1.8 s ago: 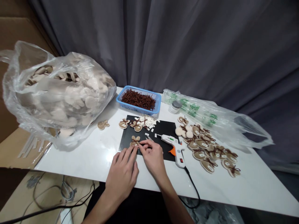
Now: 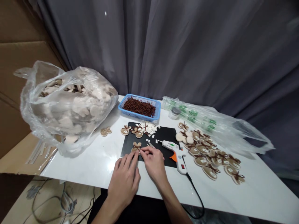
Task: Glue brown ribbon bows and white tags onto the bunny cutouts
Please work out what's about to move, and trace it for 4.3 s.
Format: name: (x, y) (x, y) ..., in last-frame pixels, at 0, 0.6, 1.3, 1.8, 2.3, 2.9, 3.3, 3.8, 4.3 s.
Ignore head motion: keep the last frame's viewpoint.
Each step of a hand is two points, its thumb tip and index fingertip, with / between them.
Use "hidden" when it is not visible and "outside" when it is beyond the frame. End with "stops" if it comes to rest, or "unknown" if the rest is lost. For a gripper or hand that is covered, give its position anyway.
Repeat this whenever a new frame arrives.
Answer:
right hand: (140, 149)/(138, 152) (140, 149)/(139, 152) (139, 148)/(139, 152) (139, 149)/(139, 152) (140, 149)/(139, 152) (145, 147)/(141, 150) (140, 153)/(138, 150) (140, 152)/(138, 147) (140, 150)/(135, 146)

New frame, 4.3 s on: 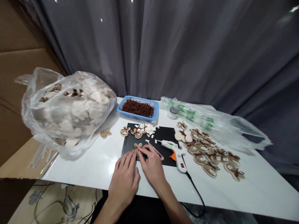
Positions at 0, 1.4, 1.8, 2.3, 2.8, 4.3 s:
brown bunny cutout with bow and tag: (138, 149) (139, 150) (139, 151) (142, 149) (204, 140) hidden
left hand: (134, 167)/(138, 152) (134, 168)/(138, 152) (133, 169)/(138, 154) (133, 168)/(137, 153) (135, 167)/(139, 154) (135, 146)/(141, 134)
right hand: (140, 151)/(135, 146) (141, 151)/(140, 143) (139, 155)/(138, 144) (144, 153)/(141, 143) (198, 134)/(204, 131) (170, 155)/(179, 145)

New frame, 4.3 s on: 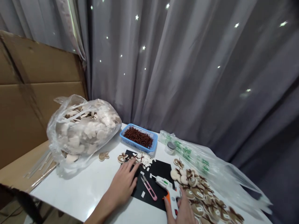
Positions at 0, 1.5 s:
left hand: (133, 176)/(140, 164) (128, 176)/(132, 168)
right hand: (168, 197)/(178, 187) (173, 197)/(185, 191)

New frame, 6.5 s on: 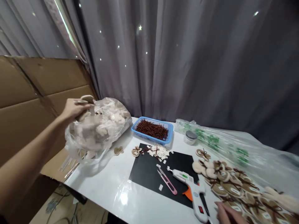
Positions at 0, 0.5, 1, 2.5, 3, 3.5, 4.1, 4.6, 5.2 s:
handful of plain bunny cutouts: hidden (123, 158) (114, 157) (115, 162) stops
plain brown and cream bunny cutout: hidden (91, 155) (91, 155) (91, 155) (86, 163) (79, 172) (145, 185) (145, 176) (149, 178)

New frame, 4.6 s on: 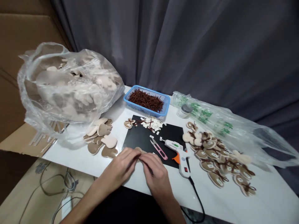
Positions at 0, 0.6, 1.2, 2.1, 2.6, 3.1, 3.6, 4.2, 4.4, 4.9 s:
plain brown and cream bunny cutout: (139, 151) (143, 152) (140, 150) (140, 154) (143, 153) (145, 152) (145, 152) (144, 152) (146, 156) (146, 155)
left hand: (137, 160)/(145, 155) (138, 157)/(143, 146) (138, 157)/(142, 152) (139, 159)/(141, 158) (134, 156)/(142, 153) (138, 160)/(144, 151) (137, 162)/(145, 154) (137, 162)/(148, 158) (140, 158)/(147, 153) (142, 157)/(146, 154)
right hand: (146, 161)/(137, 157) (146, 156)/(142, 153) (145, 155)/(137, 153) (144, 159)/(140, 159) (147, 157)/(145, 158) (146, 154)/(147, 153) (146, 155)/(147, 152) (147, 156)/(145, 153) (146, 157)/(145, 153) (147, 156)/(148, 154)

